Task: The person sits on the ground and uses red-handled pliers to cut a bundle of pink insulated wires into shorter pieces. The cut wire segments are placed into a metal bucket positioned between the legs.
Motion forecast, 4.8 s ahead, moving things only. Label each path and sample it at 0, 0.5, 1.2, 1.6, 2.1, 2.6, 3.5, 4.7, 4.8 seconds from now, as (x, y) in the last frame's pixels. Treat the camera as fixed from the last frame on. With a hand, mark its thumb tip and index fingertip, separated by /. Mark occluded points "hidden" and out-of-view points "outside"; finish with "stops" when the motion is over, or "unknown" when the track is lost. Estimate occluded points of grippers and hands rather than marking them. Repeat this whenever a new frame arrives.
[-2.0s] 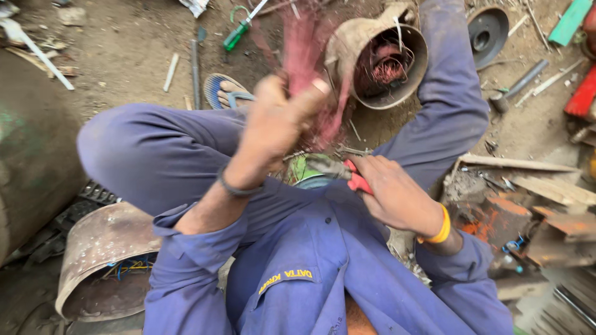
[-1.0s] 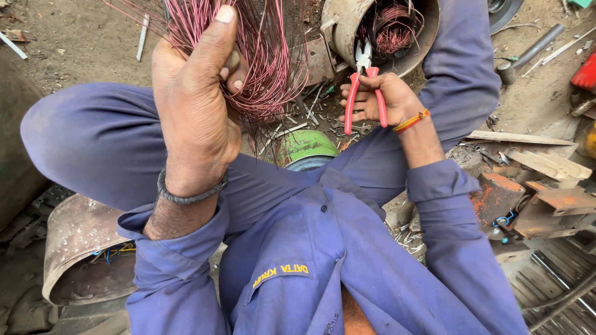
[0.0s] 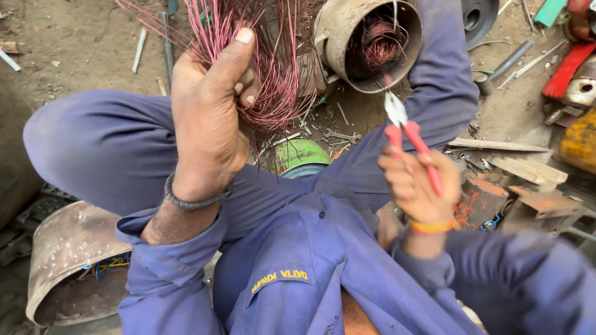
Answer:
red-handled pliers: (403, 132) outside (308, 160) (337, 159) (359, 100) (359, 95) (485, 135) (352, 127) (356, 113)
bundle of pink wires: (253, 63) (268, 68) (253, 51) (233, 57) (227, 66) (252, 61) (283, 72) (216, 61) (218, 63)
left hand: (246, 33)/(242, 43) (277, 54)/(270, 58) (261, 34)/(266, 47) (177, 14)/(199, 60) (176, 13)/(192, 50) (203, 10)/(216, 66) (296, 55)/(294, 67) (163, 22)/(177, 57) (161, 17)/(177, 56)
right hand: (429, 157)/(400, 149) (585, 220)/(541, 176) (308, 219)/(294, 189) (344, 205)/(322, 160) (365, 115)/(346, 104) (358, 100)/(350, 102) (480, 190)/(457, 159) (348, 148)/(337, 130) (352, 127)/(336, 120)

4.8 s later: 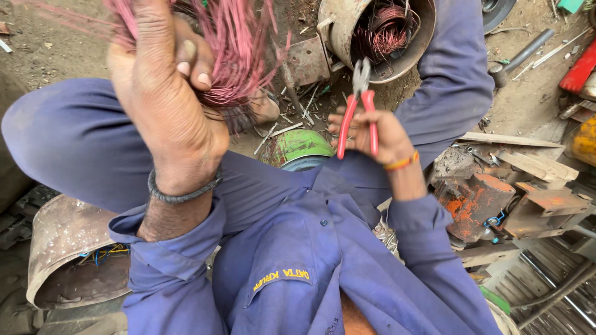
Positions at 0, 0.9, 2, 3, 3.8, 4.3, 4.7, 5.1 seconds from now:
red-handled pliers: (360, 100) (413, 137) (314, 143) (372, 119) (312, 153) (355, 121) (364, 83) (363, 82)
bundle of pink wires: (216, 48) (250, 49) (279, 48) (258, 43) (273, 53) (239, 50) (247, 54) (258, 57)
left hand: outside/(169, 40) (223, 2)/(235, 20) (284, 26)/(276, 37) (234, 5)/(236, 33) (241, 24)/(273, 48) (209, 7)/(214, 49) (220, 10)/(221, 39) (235, 17)/(235, 42)
right hand: (356, 116)/(339, 107) (404, 174)/(399, 158) (311, 181)/(307, 157) (368, 140)/(363, 132) (298, 193)/(299, 177) (354, 129)/(340, 119) (368, 76)/(354, 85) (369, 77)/(350, 88)

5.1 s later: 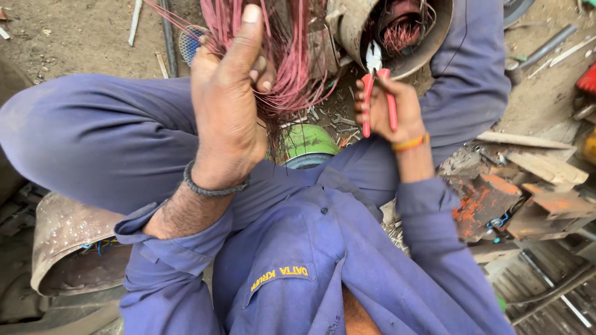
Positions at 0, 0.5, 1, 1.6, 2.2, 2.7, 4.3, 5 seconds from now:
red-handled pliers: (376, 79) (396, 100) (443, 190) (309, 160) (375, 100) (366, 72) hidden (342, 157)
bundle of pink wires: (272, 56) (288, 56) (300, 63) (269, 48) (241, 56) (252, 50) (299, 66) (306, 47)
left hand: (250, 13)/(249, 39) (279, 22)/(277, 40) (304, 40)/(311, 61) (268, 19)/(265, 40) (215, 18)/(211, 35) (229, 10)/(232, 44) (310, 53)/(314, 47) (348, 75)/(334, 53)
right hand: (382, 74)/(362, 85) (410, 124)/(386, 123) (425, 291)/(400, 236) (308, 214)/(297, 168) (377, 136)/(367, 99) (365, 86)/(360, 72) unknown

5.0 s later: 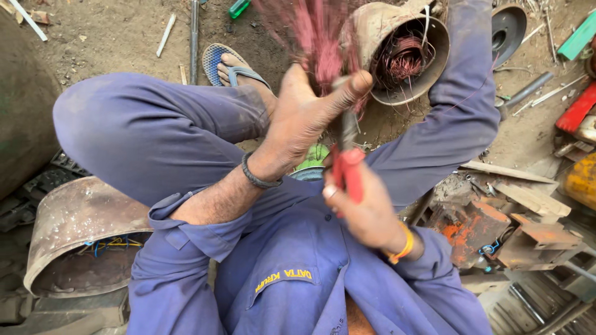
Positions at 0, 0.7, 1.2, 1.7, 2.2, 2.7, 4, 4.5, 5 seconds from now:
red-handled pliers: (346, 156) (367, 157) (368, 104) (402, 152) (443, 157) (342, 158) (371, 103) (396, 154) (390, 149)
bundle of pink wires: (321, 56) (267, 54) (270, 71) (294, 69) (321, 83) (322, 50) (280, 70) (287, 76) (349, 70)
left hand: (357, 76)/(343, 64) (241, 18)/(247, 36) (246, 30)/(248, 48) (275, 34)/(275, 46) (338, 66)/(333, 64) (327, 74)/(327, 67) (264, 44)/(255, 55) (279, 54)/(270, 58) (365, 71)/(360, 61)
right hand: (326, 188)/(324, 163) (364, 174)/(350, 155) (372, 108)/(357, 105) (402, 174)/(390, 158) (397, 195)/(398, 159) (329, 191)/(330, 165) (370, 97)/(357, 104) (392, 158)/(390, 158) (367, 166)/(370, 159)

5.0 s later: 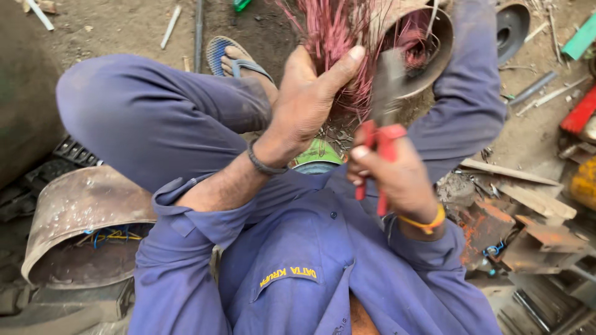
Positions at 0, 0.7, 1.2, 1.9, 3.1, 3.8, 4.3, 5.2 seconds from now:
red-handled pliers: (382, 133) (332, 150) (372, 137) (377, 94) (366, 94) (562, 133) (337, 135) (374, 104)
bundle of pink wires: (337, 54) (295, 57) (283, 64) (285, 62) (285, 67) (312, 55) (292, 49) (275, 71)
left hand: (352, 53)/(349, 45) (297, 45)/(285, 42) (264, 31)/(257, 29) (275, 37)/(276, 40) (284, 50)/(282, 45) (323, 55)/(319, 35) (325, 61)/(308, 39) (259, 36)/(251, 42)
right hand: (360, 151)/(363, 145) (321, 167)/(309, 146) (378, 139)/(364, 146) (389, 107)/(364, 101) (373, 102)/(365, 109) (515, 219)/(500, 174) (329, 205)/(325, 172) (380, 123)/(359, 115)

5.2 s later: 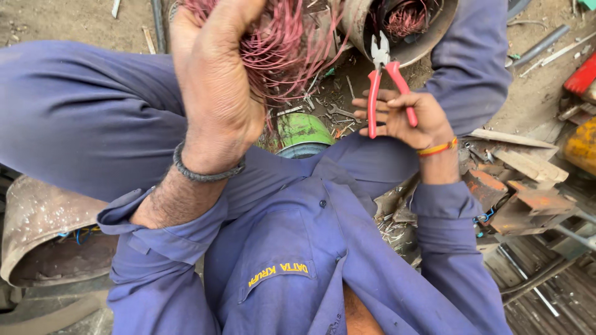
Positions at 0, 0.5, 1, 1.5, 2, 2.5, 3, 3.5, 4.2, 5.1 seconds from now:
red-handled pliers: (384, 76) (375, 65) (384, 67) (433, 116) (570, 138) (359, 135) (360, 156) (385, 82) (401, 112) (389, 105)
bundle of pink wires: (272, 45) (274, 38) (280, 1) (275, 25) (327, 43) (310, 20) (264, 40) (225, 40) (263, 32) (282, 39)
left hand: outside/(238, 2) outside/(261, 5) outside (284, 7)/outside (351, 51)/(337, 19) (317, 29)/(326, 9) outside/(216, 8) outside/(154, 12) outside outside/(253, 11)
right hand: (390, 100)/(364, 87) (377, 77)/(366, 80) (386, 99)/(376, 88) (458, 154)/(425, 133) (524, 218)/(508, 173) (337, 196)/(341, 170) (355, 185)/(344, 145) (388, 88)/(370, 82) (398, 137)/(385, 127) (391, 115)/(372, 110)

